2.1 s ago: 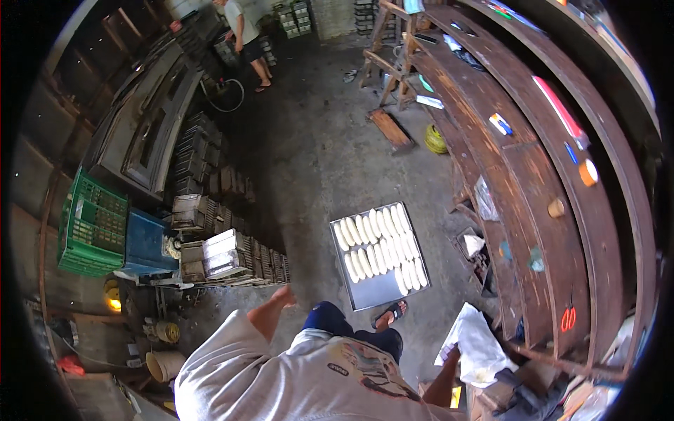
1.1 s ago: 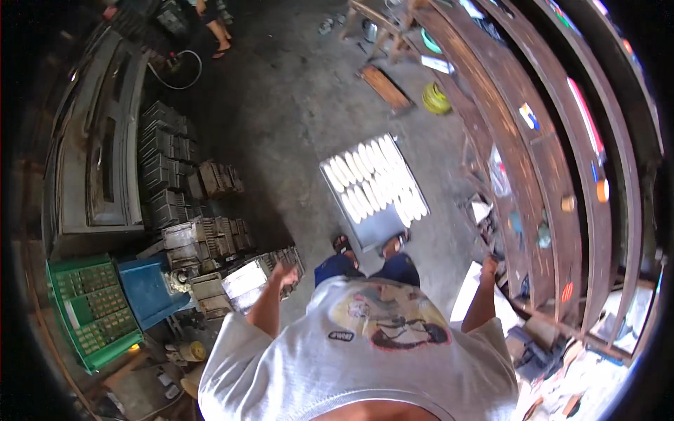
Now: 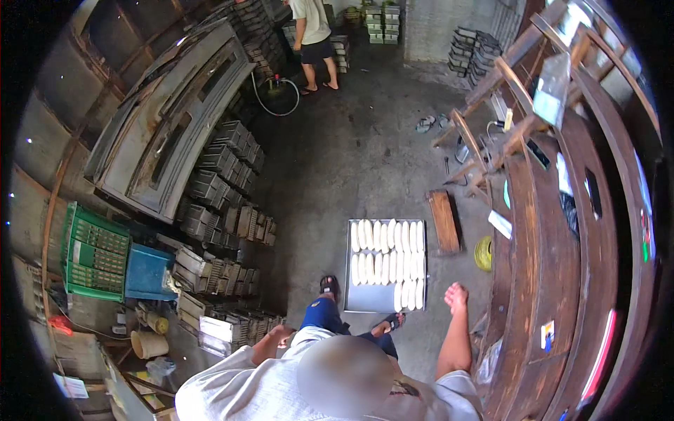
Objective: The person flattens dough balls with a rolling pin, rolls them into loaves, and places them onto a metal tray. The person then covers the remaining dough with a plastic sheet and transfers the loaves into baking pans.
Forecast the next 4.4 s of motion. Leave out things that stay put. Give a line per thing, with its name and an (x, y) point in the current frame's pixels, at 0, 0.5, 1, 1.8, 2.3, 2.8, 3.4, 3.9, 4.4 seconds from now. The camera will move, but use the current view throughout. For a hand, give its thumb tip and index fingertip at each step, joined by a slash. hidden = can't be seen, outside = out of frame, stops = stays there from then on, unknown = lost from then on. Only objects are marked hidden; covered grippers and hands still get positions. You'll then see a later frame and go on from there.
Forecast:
left hand: (298, 328)/(291, 335) (282, 308)/(281, 313) (277, 201)/(277, 200) (316, 200)/(311, 200) (273, 223)/(274, 228) (311, 88)/(316, 86) (337, 120)/(333, 121) (321, 135)/(317, 135) (319, 132)/(315, 134)
right hand: (455, 279)/(451, 281) (409, 280)/(405, 287) (450, 319)/(450, 320) (462, 228)/(459, 230) (423, 171)/(424, 176) (416, 296)/(412, 299) (453, 150)/(448, 150) (420, 153)/(418, 157) (401, 155)/(397, 159)

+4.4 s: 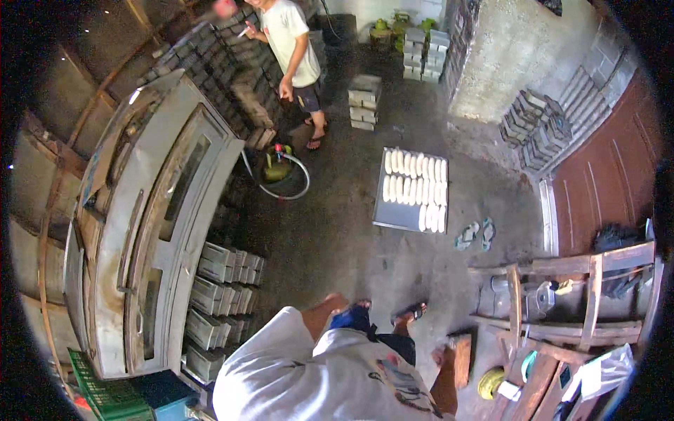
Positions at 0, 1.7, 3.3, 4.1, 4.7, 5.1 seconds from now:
left hand: (344, 295)/(337, 295) (405, 375)/(401, 366) outside unknown
right hand: (441, 342)/(435, 343) (312, 410)/(311, 405) outside outside outside outside

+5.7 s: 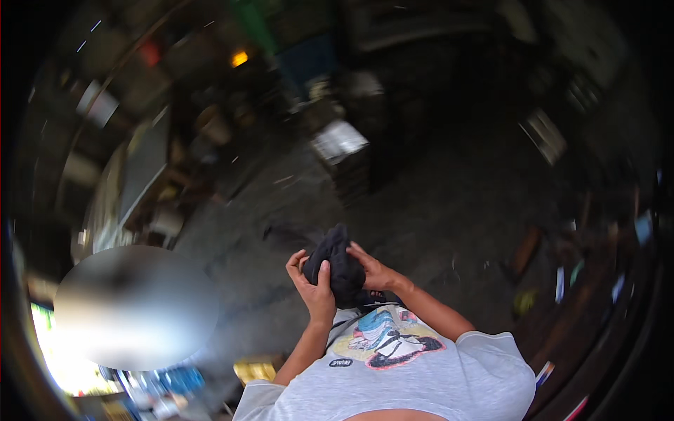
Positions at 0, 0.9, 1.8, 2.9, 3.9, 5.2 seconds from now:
dark cloth: (336, 265) (526, 163) (558, 123) hidden hidden (578, 150)
left hand: (321, 259)/(306, 253) (525, 155)/(524, 147) (556, 117)/(552, 126) (584, 133)/(581, 133) (583, 143)/(583, 147) (577, 153)/(575, 155)
right hand: (344, 284)/(340, 246) (524, 165)/(526, 169) (571, 121)/(563, 126) unknown

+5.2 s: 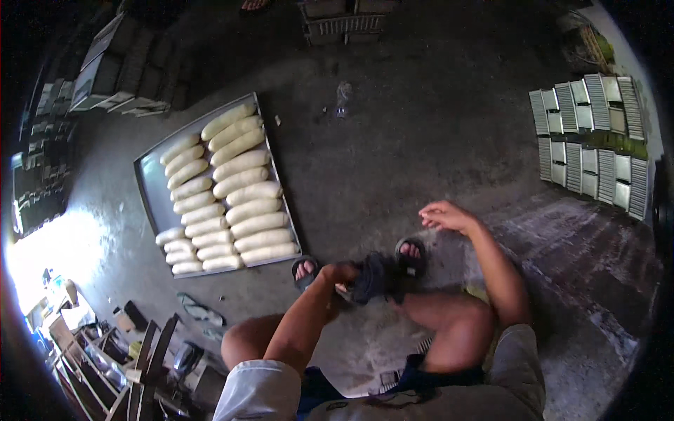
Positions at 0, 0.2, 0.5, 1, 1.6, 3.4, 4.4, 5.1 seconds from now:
stack of metal baking pans: (343, 20) (343, 20) (343, 20) (366, 8) (346, 16) (347, 168) stops
double loaf pan with lids: hidden hidden hidden hidden outside hidden (357, 194) (354, 201)
left hand: (362, 279)/(361, 275) (384, 195)/(381, 191) (331, 65)/(328, 66) (305, 28)/(314, 34) (298, 62)/(310, 58) (287, 241)/(277, 165) (324, 207)/(325, 200) (315, 209)/(310, 199)
right hand: (421, 211)/(418, 212) (425, 145)/(426, 146) (400, 43)/(404, 47) (414, 24)/(410, 30) (401, 57)/(400, 58) unknown

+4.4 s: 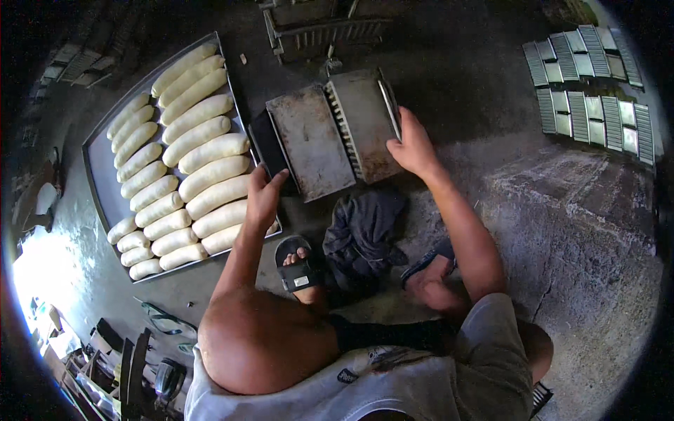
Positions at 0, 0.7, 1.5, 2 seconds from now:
left hand: (285, 167)/(285, 158) (273, 172)/(265, 161) (265, 151)/(265, 135) (203, 51)/(206, 42)
right hand: (392, 134)/(400, 105) (376, 169)/(393, 103) (391, 207)/(391, 199) (402, 201)/(400, 188)

